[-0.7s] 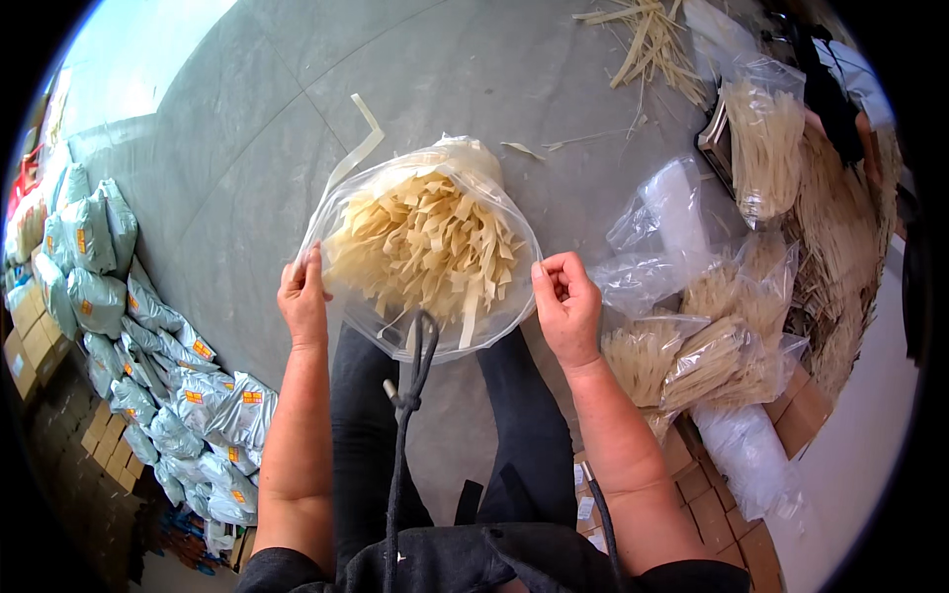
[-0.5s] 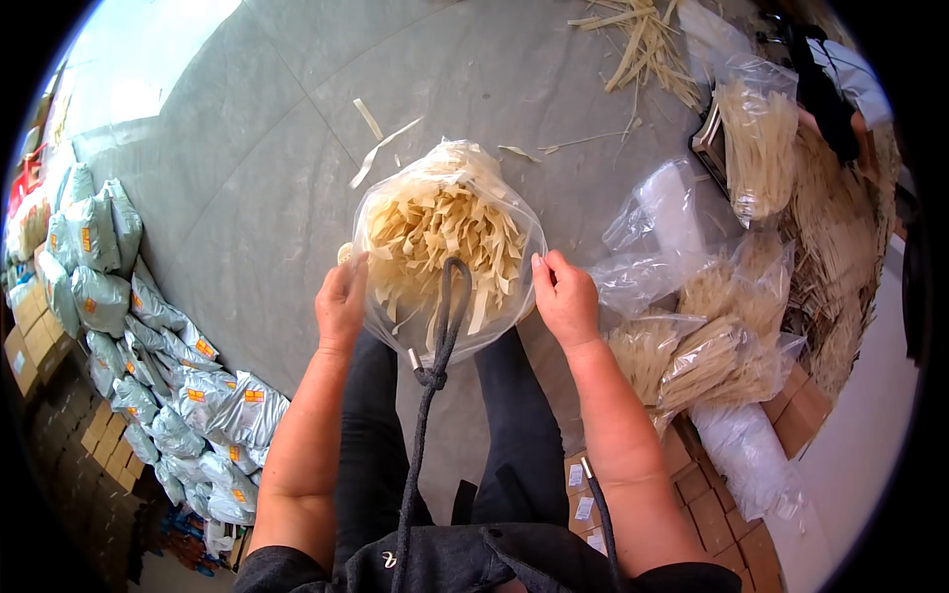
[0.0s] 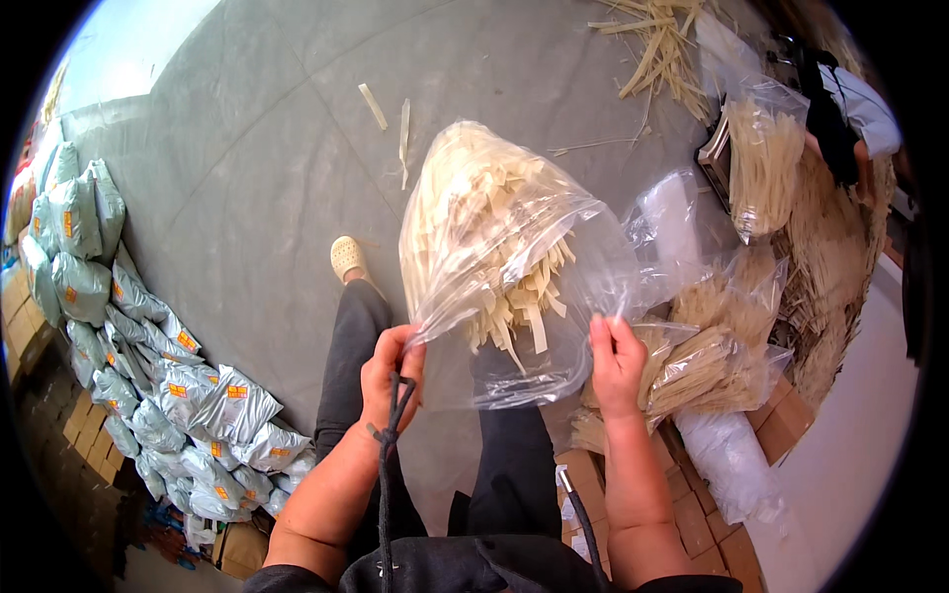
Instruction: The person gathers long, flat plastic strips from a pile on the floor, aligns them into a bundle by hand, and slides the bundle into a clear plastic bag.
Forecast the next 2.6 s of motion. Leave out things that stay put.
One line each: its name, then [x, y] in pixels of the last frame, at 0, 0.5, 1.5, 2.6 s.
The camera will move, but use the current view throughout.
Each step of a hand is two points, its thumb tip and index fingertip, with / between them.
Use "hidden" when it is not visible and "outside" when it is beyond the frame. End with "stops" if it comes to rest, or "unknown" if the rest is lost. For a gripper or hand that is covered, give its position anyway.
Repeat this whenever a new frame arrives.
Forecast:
clear plastic bag of beige strips: [497, 249] [485, 292] [467, 288] [465, 274]
short beige plastic strip: [531, 153] [531, 153] [420, 127] [376, 126]
long beige plastic strip: [405, 139] [405, 139] [405, 139] [428, 156]
left hand: [420, 351]/[419, 338] [443, 406]/[444, 392] [474, 425]/[485, 418] [457, 402]/[467, 392]
right hand: [594, 327]/[599, 348] [612, 371]/[611, 383] [427, 137]/[434, 131] [392, 138]/[391, 131]

